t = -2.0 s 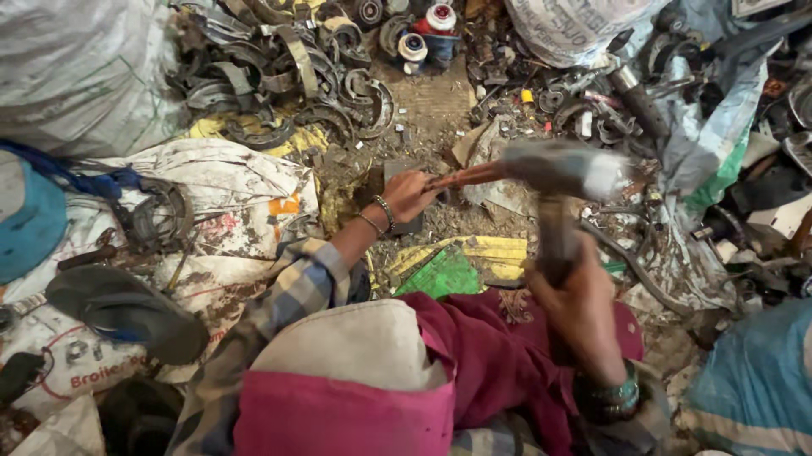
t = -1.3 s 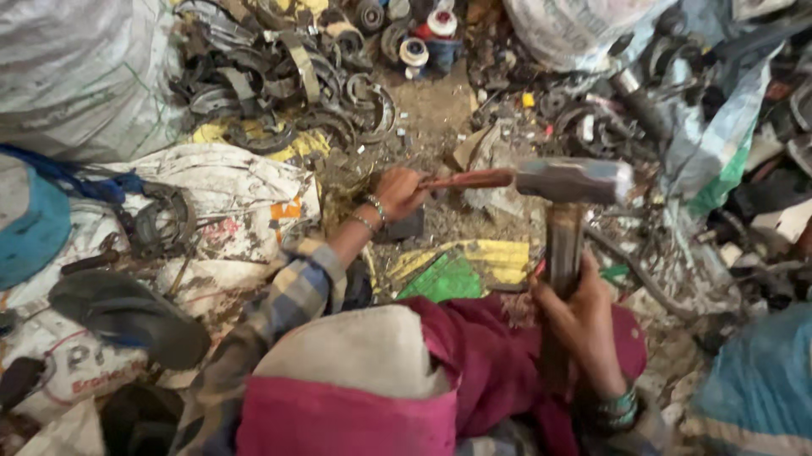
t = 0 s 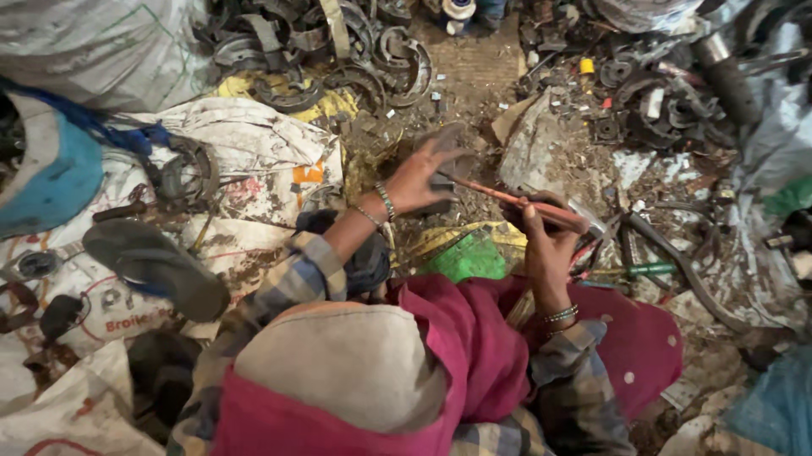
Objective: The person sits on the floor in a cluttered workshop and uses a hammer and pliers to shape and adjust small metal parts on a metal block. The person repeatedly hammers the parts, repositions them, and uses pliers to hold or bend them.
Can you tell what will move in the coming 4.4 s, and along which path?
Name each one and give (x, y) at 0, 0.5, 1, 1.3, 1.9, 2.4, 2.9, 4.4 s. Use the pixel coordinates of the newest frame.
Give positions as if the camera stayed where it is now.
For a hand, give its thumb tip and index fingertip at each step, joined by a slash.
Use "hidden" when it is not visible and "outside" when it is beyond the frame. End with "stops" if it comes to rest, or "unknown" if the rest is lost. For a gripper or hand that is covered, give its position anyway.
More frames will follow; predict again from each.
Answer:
wooden-handled hammer: (548, 247) (558, 251) (564, 242) (565, 238) (566, 243) (565, 239) (496, 190) (492, 193)
red-handled screwdriver: (520, 203) (581, 201) (511, 186) stops
small round metal part: (444, 171) (411, 165) (417, 166) (416, 170) (400, 167) (407, 166) (412, 168) (414, 170)
left hand: (455, 199)/(469, 149) (424, 180)/(416, 150) (428, 175)/(416, 158) (421, 178)/(409, 174) (416, 175)/(400, 163) (423, 178)/(410, 145) (420, 189)/(415, 156) (420, 192)/(416, 159)
right hand: (529, 206)/(532, 195) (592, 215)/(596, 208) (505, 224)/(510, 193) (500, 243)/(512, 207) (557, 227)/(587, 222) (550, 231)/(553, 230) (475, 228)/(507, 196) (478, 228)/(505, 192)

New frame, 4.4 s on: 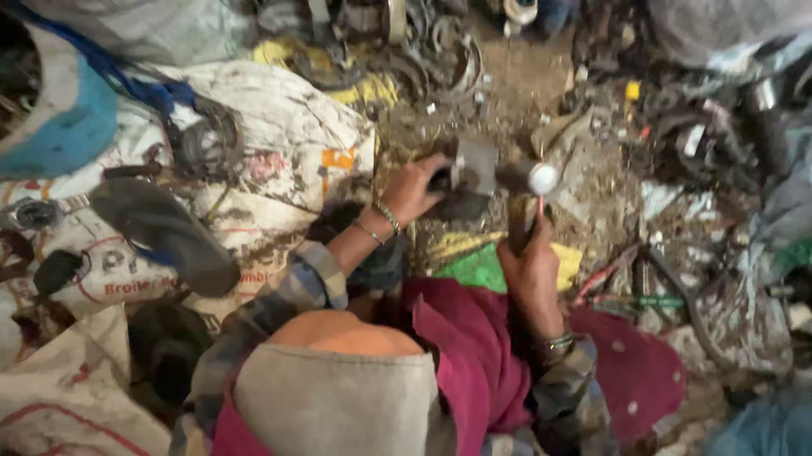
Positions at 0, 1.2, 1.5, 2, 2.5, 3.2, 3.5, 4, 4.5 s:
wooden-handled hammer: (523, 209) (521, 248) (526, 250) outside (502, 220) (531, 248) (555, 229) stops
small round metal part: (450, 175) (467, 169) (469, 167) (469, 167) hidden hidden hidden hidden hidden
left hand: (445, 194)/(447, 159) (459, 179)/(451, 159) (446, 191)/(441, 156) (403, 208)/(400, 184) (404, 203)/(396, 175) (396, 211)/(392, 185) (351, 172)/(357, 151) outside outside
right hand: (501, 240)/(535, 208) (498, 266)/(512, 249) (502, 262)/(509, 255) (720, 280)/(753, 261) (499, 227)/(522, 207) (508, 260)/(525, 258) (570, 207)/(574, 205) (545, 218)/(545, 214) (540, 219)/(542, 214)

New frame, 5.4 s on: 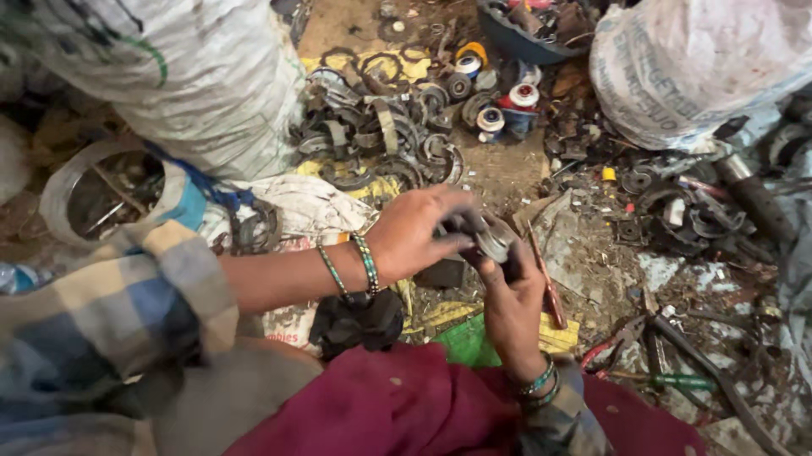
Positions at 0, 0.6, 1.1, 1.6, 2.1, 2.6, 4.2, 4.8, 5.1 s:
small round metal part: (492, 242) (487, 280) (492, 288) (487, 267) (487, 270) (482, 270) hidden hidden hidden
red-handled pliers: (613, 339) (613, 339) (613, 339) (613, 339) (613, 339) (613, 339) (613, 339) (613, 339) (603, 363)
left hand: (467, 245)/(471, 218) (478, 304)/(487, 255) (487, 309)/(499, 273) (474, 274)/(493, 248) (481, 299)/(493, 250) (473, 296)/(496, 235) (270, 374)/(272, 358) (267, 370)/(272, 355) (269, 340)/(278, 324)
right hand: (482, 258)/(490, 220) (468, 297)/(505, 257) (469, 302)/(513, 267) (481, 281)/(492, 243) (497, 279)/(491, 256) (493, 280)/(495, 261) (700, 315)/(696, 301) (649, 332)/(672, 341) (622, 332)/(647, 344)

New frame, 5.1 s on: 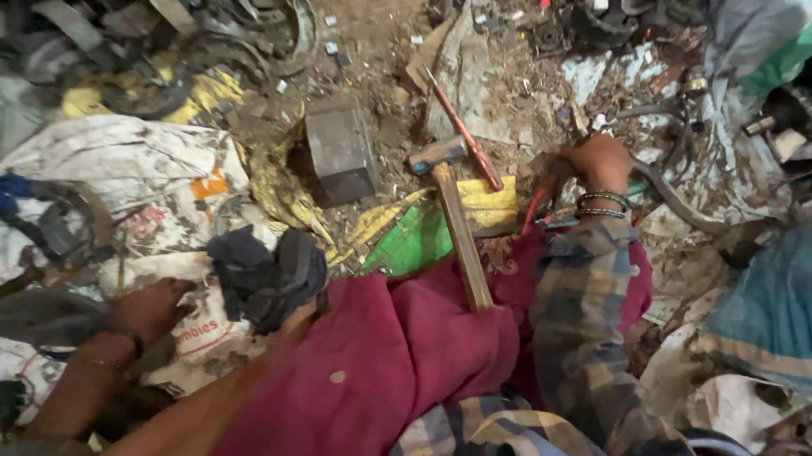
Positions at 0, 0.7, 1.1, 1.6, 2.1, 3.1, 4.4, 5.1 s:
small round metal part: hidden hidden (495, 168) (420, 146) (420, 150) (423, 137) (410, 156) (337, 141)
red-handled pliers: (543, 193) (606, 136) (434, 198) (278, 190) (327, 225) (327, 213) (335, 208) (281, 193)
left hand: (194, 311)/(194, 290) (256, 289)/(272, 220) (395, 247)/(371, 187) (300, 213)/(286, 223) (321, 272)/(308, 259) (325, 260)/(305, 243) (327, 261)/(303, 211) (277, 223)/(261, 224)
right hand: (554, 149)/(578, 152) (615, 103)/(631, 101) (496, 130)/(488, 115) (431, 153)/(410, 111) (431, 163)/(416, 126) (457, 112)/(411, 121) (425, 150)/(397, 132) (463, 151)/(465, 125)

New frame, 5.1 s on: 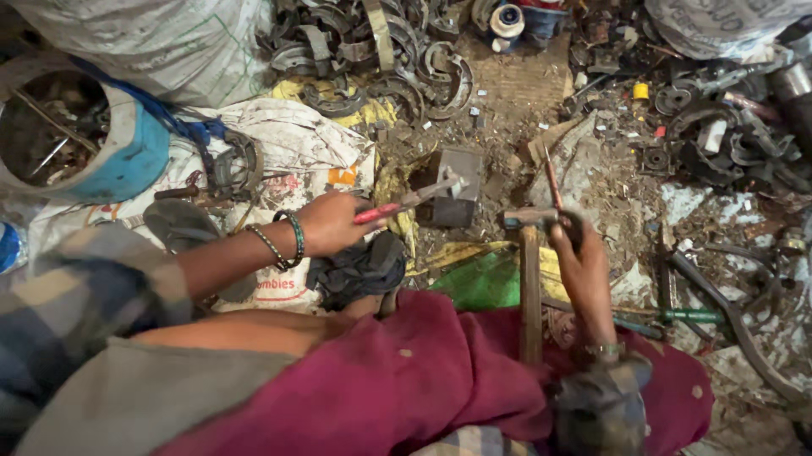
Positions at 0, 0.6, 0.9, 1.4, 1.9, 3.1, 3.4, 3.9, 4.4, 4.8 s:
wooden-handled hammer: (530, 266) (527, 256) (525, 251) (503, 192) (469, 170) (509, 241) (515, 298) stops
small round metal part: (454, 182) (451, 185) (461, 184) (461, 184) (471, 184) hidden hidden hidden (522, 214) (516, 216)
red-handled pliers: (400, 204) (399, 196) (405, 195) (412, 199) (419, 203) (369, 212) (368, 210) (386, 222) (436, 250) (438, 256)
left hand: (383, 226)/(367, 225) (371, 210)/(362, 208) (372, 208)/(380, 202) (386, 215)/(386, 207) (397, 221)/(398, 213) (362, 230)/(358, 213) (364, 226)/(362, 212) (380, 246)/(390, 225) (414, 291)/(429, 265) (419, 294)/(427, 268)
right hand: (554, 226)/(561, 208) (543, 270)/(532, 275) (527, 270)/(527, 274) (528, 262)/(549, 236) (507, 245)/(530, 225) (535, 276)/(539, 279) (550, 228)/(558, 219) (519, 137)/(525, 117) (504, 224)/(537, 208) (505, 228)/(534, 206)

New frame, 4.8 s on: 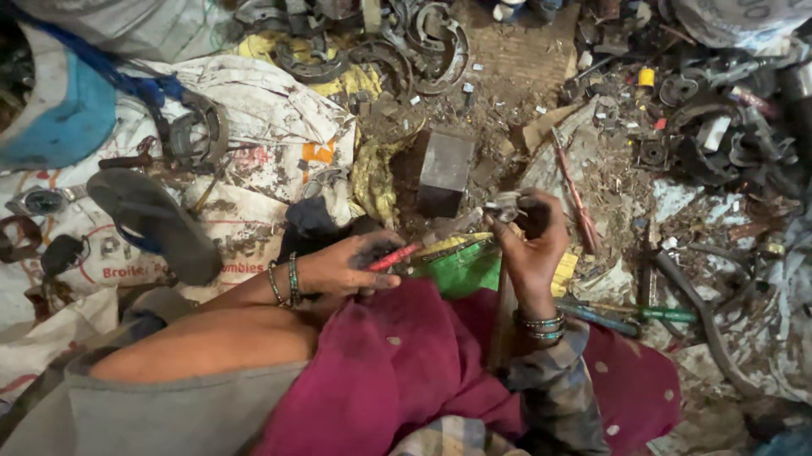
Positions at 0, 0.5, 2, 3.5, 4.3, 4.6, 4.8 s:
small round metal part: (504, 208) (489, 212) (482, 204) (483, 221) (463, 209) (442, 186) (432, 164)
red-handled pliers: (419, 246) (419, 240) (413, 225) (417, 242) (403, 236) (389, 219) (383, 204)
left hand: (396, 286)/(406, 258) (398, 282)/(400, 249) (394, 270)/(392, 236) (396, 284)/(399, 250) (390, 261)/(384, 234) (379, 243)/(378, 226) (372, 226)/(373, 210)
right hand: (492, 220)/(524, 198) (483, 222)/(499, 198) (493, 211)/(495, 200) (486, 214)/(495, 209) (478, 214)/(475, 214) (473, 216)/(467, 199) (497, 216)/(493, 201)

